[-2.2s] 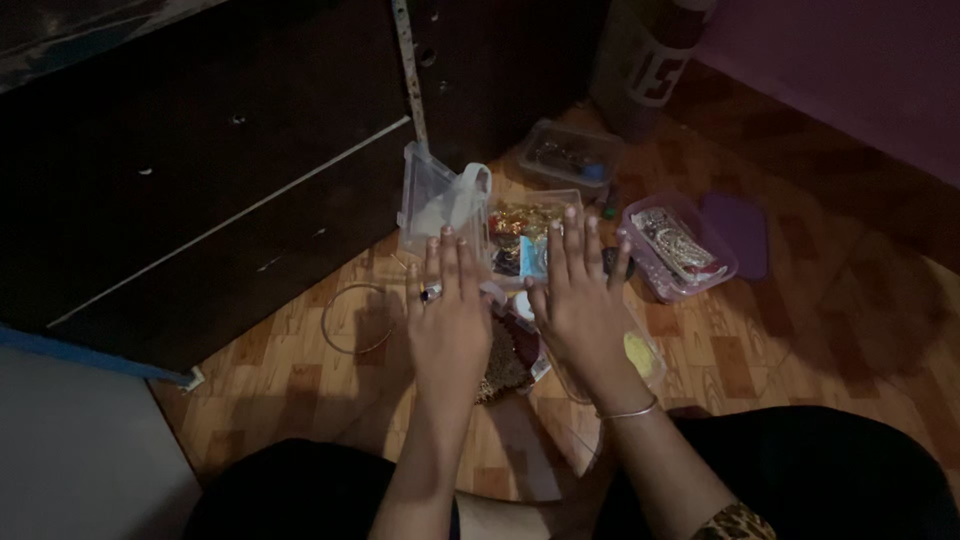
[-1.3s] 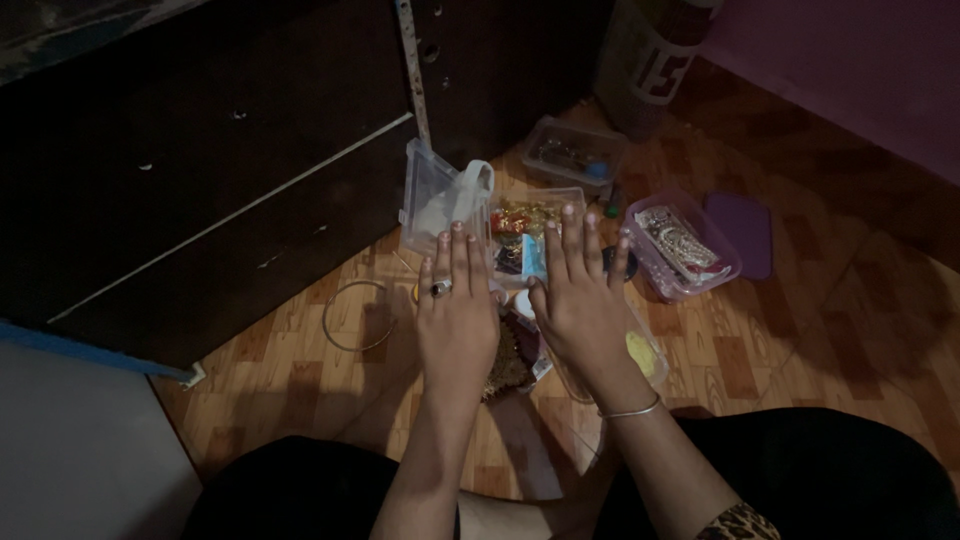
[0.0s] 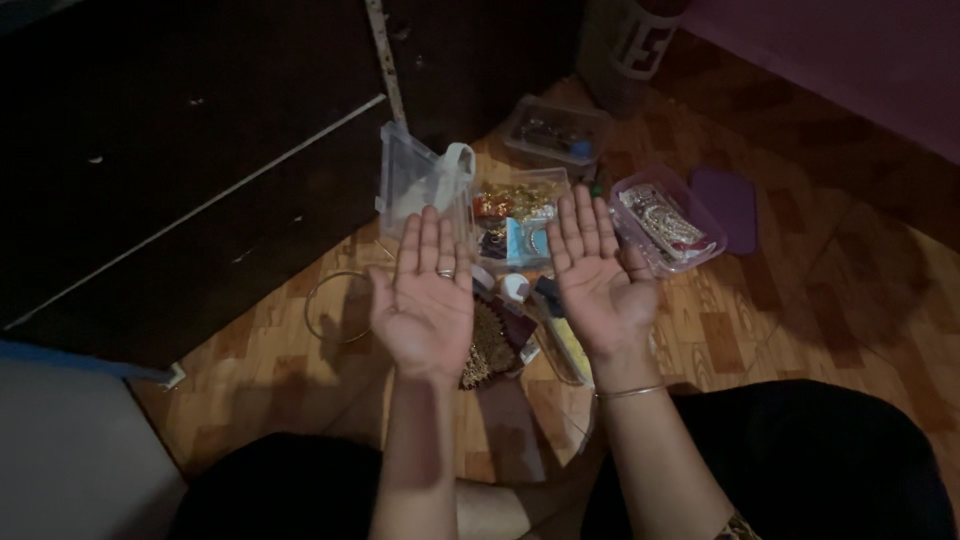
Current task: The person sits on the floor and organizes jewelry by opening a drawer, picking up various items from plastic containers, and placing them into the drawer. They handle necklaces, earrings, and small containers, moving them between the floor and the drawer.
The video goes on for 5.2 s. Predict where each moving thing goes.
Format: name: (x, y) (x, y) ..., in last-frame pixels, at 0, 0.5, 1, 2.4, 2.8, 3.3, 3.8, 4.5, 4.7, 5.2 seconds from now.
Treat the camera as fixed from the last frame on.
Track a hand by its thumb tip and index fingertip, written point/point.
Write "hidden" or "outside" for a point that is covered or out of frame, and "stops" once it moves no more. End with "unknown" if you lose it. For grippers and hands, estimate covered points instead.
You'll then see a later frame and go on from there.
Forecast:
clear hinged jewelry box: (489, 210) (489, 210) (489, 210) (489, 210) (489, 210) (489, 210) (487, 232) (532, 238) stops
left hand: (369, 263)/(416, 213) (388, 251)/(429, 207) (500, 263)/(471, 207) (291, 324)/(236, 282) (291, 324)/(242, 287) (301, 327)/(261, 287) (308, 330)/(267, 289) (305, 343)/(263, 299) (308, 346)/(270, 301) (275, 331)/(229, 286)
right hand: (628, 241)/(597, 194) (629, 235)/(598, 191) (555, 267)/(575, 197) (399, 288)/(396, 219) (378, 273)/(361, 231) (376, 269)/(365, 240) (411, 280)/(397, 246) (476, 323)/(461, 293) (475, 326)/(462, 296) (443, 324)/(422, 283)

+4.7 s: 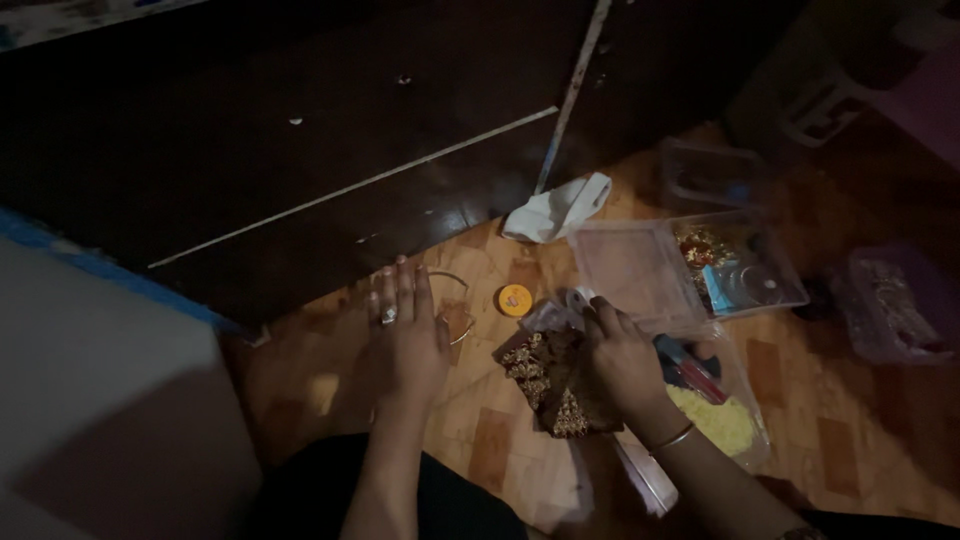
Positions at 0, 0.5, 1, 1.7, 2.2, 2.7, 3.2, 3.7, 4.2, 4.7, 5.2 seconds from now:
dark wooden drawer: (372, 224) (372, 224) (372, 224) (372, 224) (372, 224) (385, 237) (406, 257) (400, 271) stops
thin metal hoop necklace: (437, 309) (437, 309) (437, 309) (437, 309) (437, 309) (437, 309) (437, 309) (437, 309) (437, 309) (456, 316) (483, 326)
white jar with blue label: (588, 297) (587, 296) (616, 294) stops
left hand: (437, 319)/(416, 267) (425, 298)/(401, 245) (363, 260)/(300, 221) (375, 272)/(309, 223) (361, 299)/(340, 287) (345, 324)/(348, 302) (391, 295)/(364, 259) (370, 289)/(352, 251) (372, 310)/(353, 269) (437, 336)/(439, 317) (448, 344)/(453, 320)
right hand: (595, 345)/(588, 311) (576, 334)/(568, 290) (467, 253)/(468, 190) (471, 189)/(467, 138) (485, 221)/(460, 244) (526, 220)/(475, 229) (535, 233)/(474, 240) (507, 215)/(522, 165) (499, 230)/(493, 183) (490, 384)/(472, 319) (489, 368)/(482, 343)

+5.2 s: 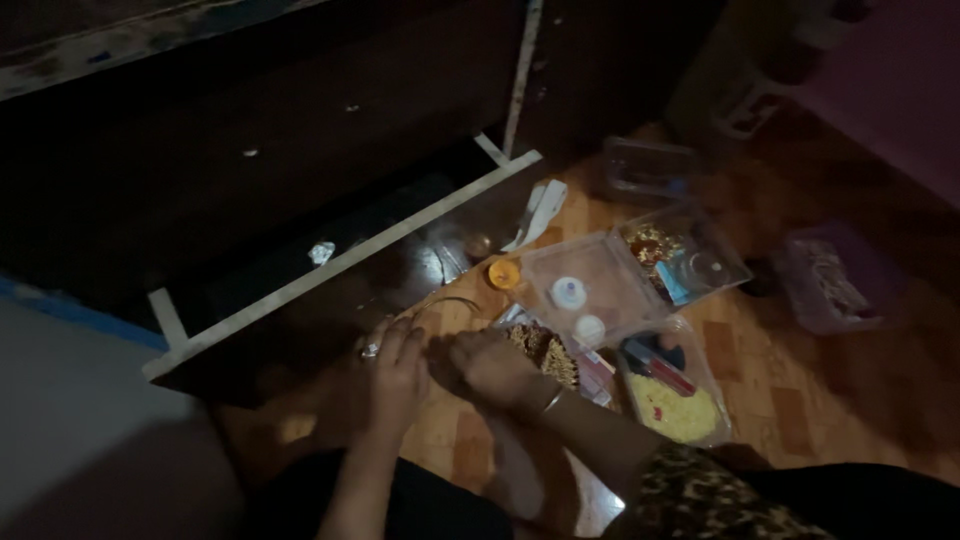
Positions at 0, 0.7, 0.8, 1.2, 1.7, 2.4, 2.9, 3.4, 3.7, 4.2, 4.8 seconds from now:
dark wooden drawer: (357, 282) (357, 282) (357, 282) (357, 282) (357, 282) (357, 282) (357, 282) (338, 278) (346, 274) (376, 290) (391, 291)
thin metal hoop necklace: (447, 330) (607, 285) (602, 282) (671, 267) stops
ornate gold necklace on maroon backing: (543, 357) (543, 357) (543, 357) (506, 381) (538, 342) (608, 323) stops
small orange jar: (504, 273) (504, 273) (504, 273) (504, 273) (504, 273) (498, 274) hidden hidden hidden (588, 288) (588, 288)
plastic packet with pink card: (591, 374) (591, 374) (591, 374) (592, 364) (616, 354) (663, 361) stops
left hand: (418, 352)/(420, 329) (434, 355)/(434, 327) (430, 351)/(433, 322) (430, 353)/(425, 316) (417, 353)/(412, 312) (427, 352)/(398, 303) (368, 316)/(328, 288) (307, 321)/(249, 295) (288, 317)/(256, 329) (314, 347)/(287, 350) (326, 354)/(297, 364)
right hand: (462, 373)/(453, 350) (651, 289)/(644, 283) (635, 296)/(649, 275) (508, 393)/(490, 360) (529, 354)/(529, 336) (509, 321)/(488, 285) (511, 284)/(518, 240) (401, 255)/(377, 217) (403, 259)/(384, 223) (423, 281)/(405, 253) (430, 293)/(418, 268)

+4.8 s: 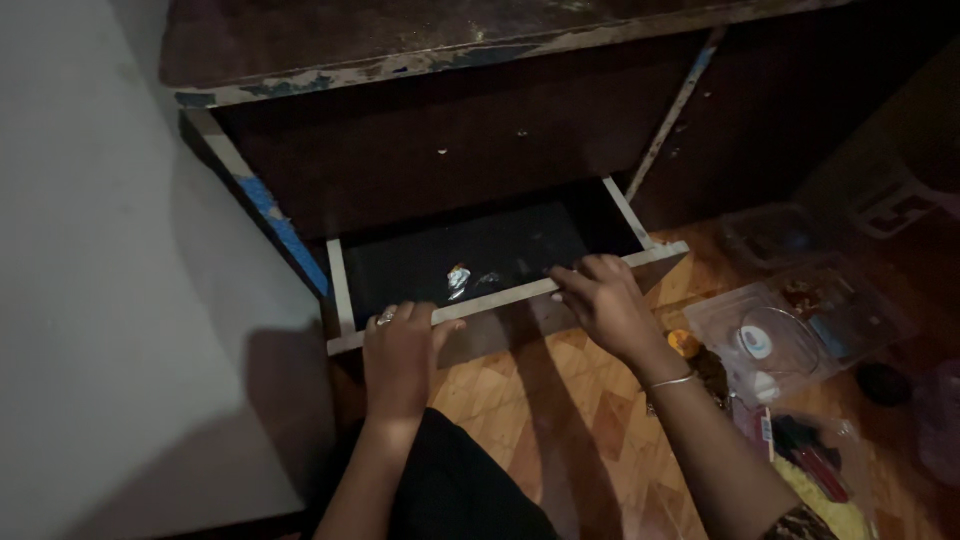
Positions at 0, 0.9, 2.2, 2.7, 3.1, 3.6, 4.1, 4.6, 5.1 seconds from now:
dark wooden drawer: (498, 293) (498, 299) (450, 267) stops
clear hinged jewelry box: (792, 322) (792, 322) (792, 322) (792, 322) (792, 322) (792, 322) (936, 352) (847, 353) (825, 355)
pink container of silver jewelry: outside outside outside outside outside outside outside (958, 517) outside
round black jar: (883, 384) (883, 384) (883, 384) (883, 384) (883, 384) (921, 409) (902, 430) stops
plastic packet with pink card: (753, 428) (753, 428) (753, 428) (753, 428) (753, 428) (753, 428) (755, 444) (716, 449) (727, 418)
left hand: (460, 325)/(433, 326) (464, 329)/(434, 322) (709, 350)/(705, 285) (730, 370)/(744, 320) (805, 431)/(822, 394) (776, 434)/(789, 403) (746, 434)/(750, 400) (725, 426)/(729, 405) (797, 343)/(807, 299)
right hand: (558, 299)/(553, 274) (553, 309)/(554, 269) (875, 406)/(908, 349) (874, 416)/(910, 373) (938, 443)/(943, 457) (945, 447)/outside (897, 465)/(901, 487) (903, 447)/(910, 454) (922, 366)/(941, 344)

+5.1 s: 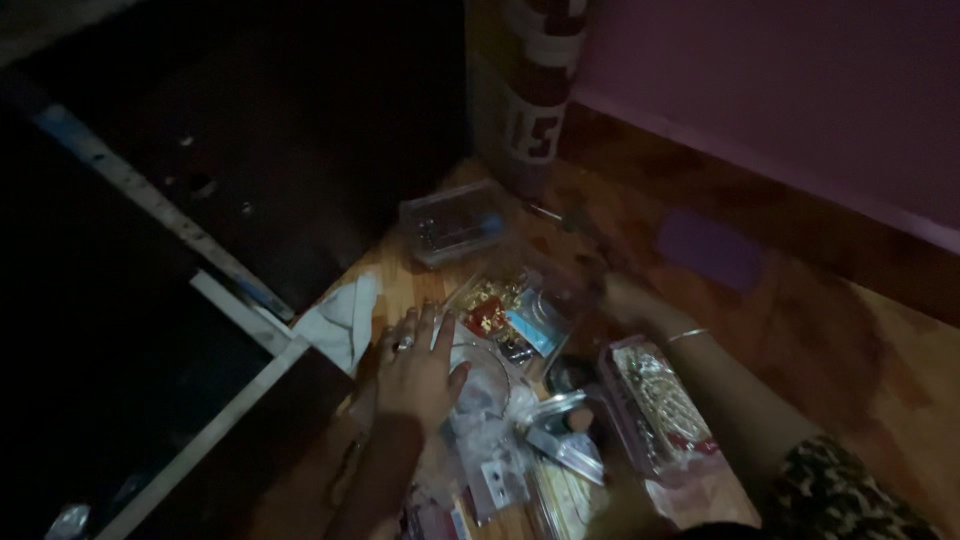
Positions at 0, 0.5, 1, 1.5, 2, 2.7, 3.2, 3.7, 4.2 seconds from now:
clear hinged jewelry box: (495, 348) (495, 348) (495, 348) (495, 348) (495, 348) (495, 348) (490, 491) (463, 485) (450, 483)
purple plastic lid: (710, 249) (710, 249) (710, 249) (710, 249) (710, 258) (740, 346) stops
clear tub with jewelry and a blue item: (456, 222) (448, 231) (447, 238) (442, 291) (435, 339) (412, 387) stops
lip gloss tube: (549, 214) (549, 214) (559, 222) (582, 321) (585, 359) (585, 359) (569, 350) (556, 375) (531, 364)
green-capped cosmetic tube: (588, 233) (588, 233) (588, 233) (588, 233) (588, 233) (588, 233) (572, 297) (557, 357) hidden
left hand: (464, 366)/(446, 312) (480, 290)/(444, 248) (475, 315)/(454, 264) (454, 368)/(450, 312) (458, 421)/(447, 368) (463, 509)/(433, 444) outside/(456, 487) outside/(405, 473) outside/(439, 520)
right hand: (577, 293)/(581, 255) (549, 223)/(563, 195) (553, 247)/(562, 221) (600, 308)/(600, 284) (675, 308)/(688, 290) (611, 358)/(613, 338) (564, 351)/(576, 340) (579, 369)/(579, 330) (572, 396)/(558, 369)

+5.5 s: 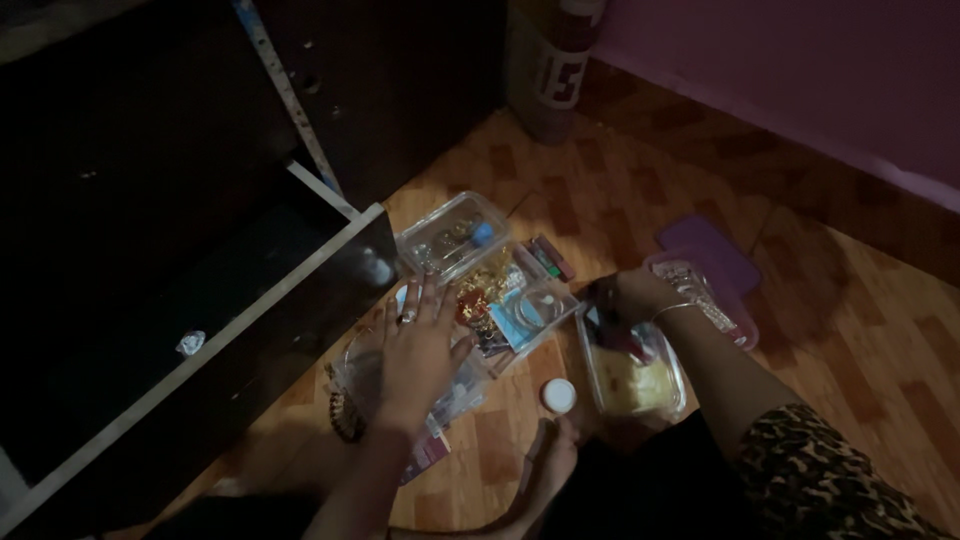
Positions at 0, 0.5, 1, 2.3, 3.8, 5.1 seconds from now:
clear hinged jewelry box: (473, 330) (479, 332) (463, 342) (480, 343) (479, 363) (479, 363)
thin metal hoop necklace: (382, 364) (382, 364) (382, 364) (419, 427) (397, 411) (243, 455)
clear tray with yellow beads: (630, 357) (618, 326) (609, 290) stops
left hand: (472, 339)/(451, 282) (452, 363)/(430, 304) (411, 408)/(379, 351) (419, 377)/(420, 350) (388, 370)/(387, 364) (336, 414)/(332, 395)
right hand: (609, 317)/(590, 295) (612, 273)/(606, 266) (538, 292)/(536, 260) (495, 329)/(486, 273) (487, 351)/(468, 316) (437, 374)/(432, 365)

